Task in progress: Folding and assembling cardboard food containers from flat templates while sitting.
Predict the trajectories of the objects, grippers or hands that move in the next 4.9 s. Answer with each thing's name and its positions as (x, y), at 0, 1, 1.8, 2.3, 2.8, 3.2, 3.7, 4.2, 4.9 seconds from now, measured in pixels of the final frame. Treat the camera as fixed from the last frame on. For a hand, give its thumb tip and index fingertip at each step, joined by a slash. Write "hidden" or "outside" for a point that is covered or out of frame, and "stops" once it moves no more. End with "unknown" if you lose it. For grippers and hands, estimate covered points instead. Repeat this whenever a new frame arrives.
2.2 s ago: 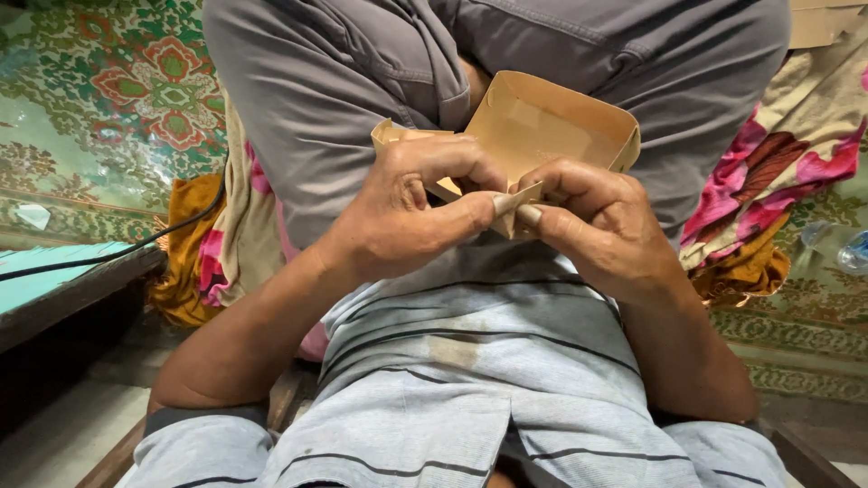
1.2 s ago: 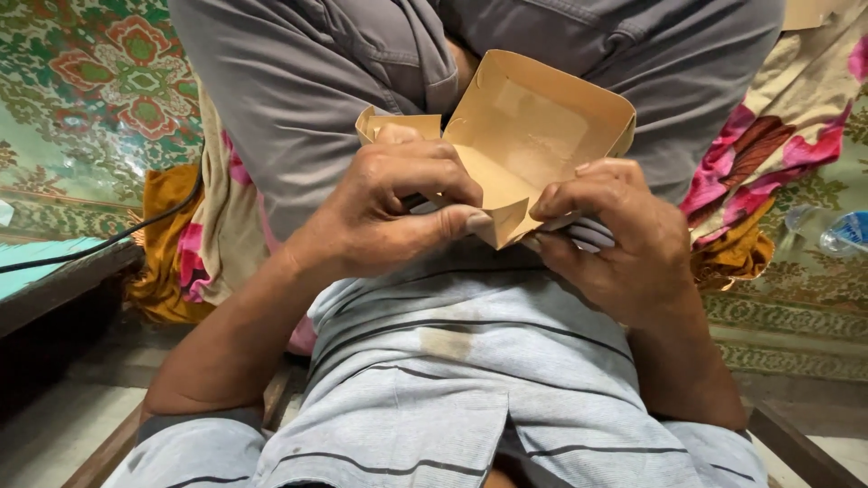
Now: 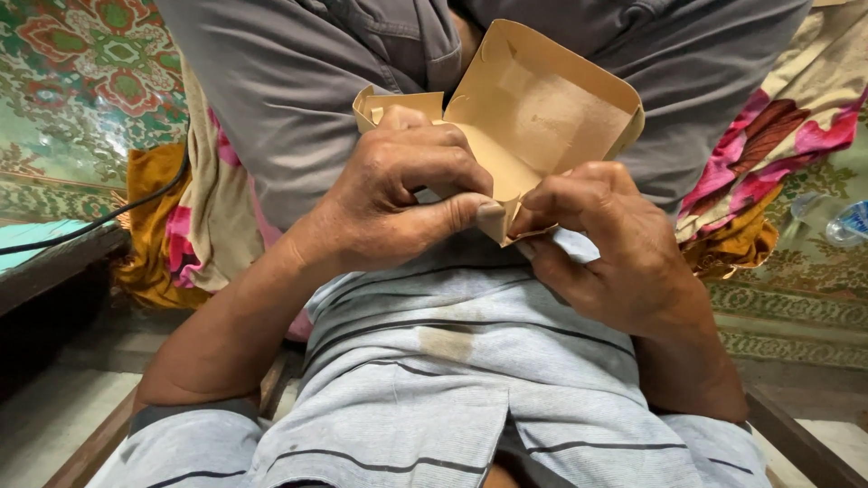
brown cardboard clamshell food container: (506, 138) (512, 130) (513, 130) (512, 130) (514, 135) (515, 136) (518, 140) (521, 140) (537, 151)
left hand: (499, 203)/(485, 208) (509, 183)/(488, 189) (515, 184)/(500, 188) (514, 182)/(497, 188) (518, 211)/(509, 209) (522, 213)/(524, 210) (519, 225)/(520, 219) (519, 220)/(525, 216) (517, 208)/(512, 212)
right hand: (522, 231)/(531, 204) (556, 208)/(557, 207) (565, 222)/(582, 218) (554, 219)/(581, 213) (547, 225)/(563, 215) (547, 229)/(560, 217) (545, 231)/(551, 232) (540, 224)/(546, 226) (557, 239)/(572, 228)

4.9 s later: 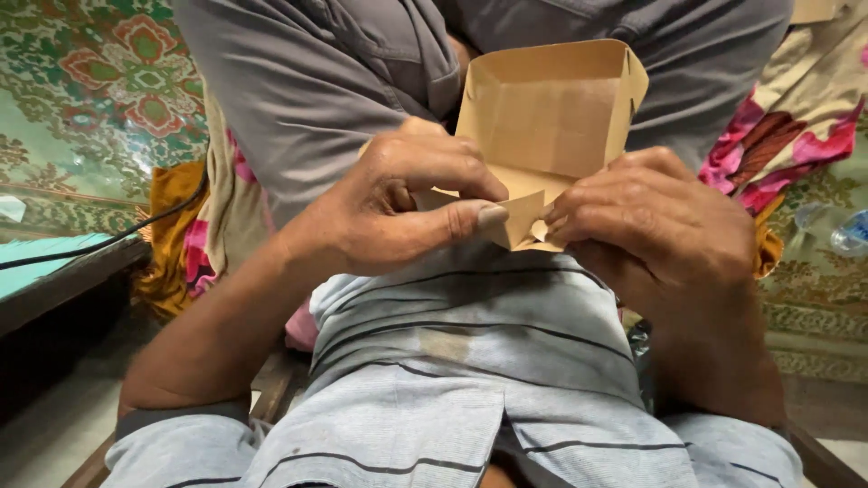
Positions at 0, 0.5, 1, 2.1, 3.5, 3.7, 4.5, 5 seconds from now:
brown cardboard clamshell food container: (521, 160) (488, 157) (463, 157) (447, 159) (447, 163) (447, 166) stops
left hand: (502, 211)/(500, 217) (448, 199)/(464, 207) (430, 205)/(441, 210) (417, 219)/(432, 213) (420, 233)/(439, 213) (423, 237)/(439, 215) (423, 241)/(442, 224) (424, 242)/(445, 226)
right hand: (542, 241)/(556, 231) (496, 225)/(510, 229) (469, 229)/(488, 222) (467, 221)/(490, 218) (477, 234)/(488, 226) (478, 234)/(493, 224) (489, 239)/(498, 226) (485, 239)/(505, 230)

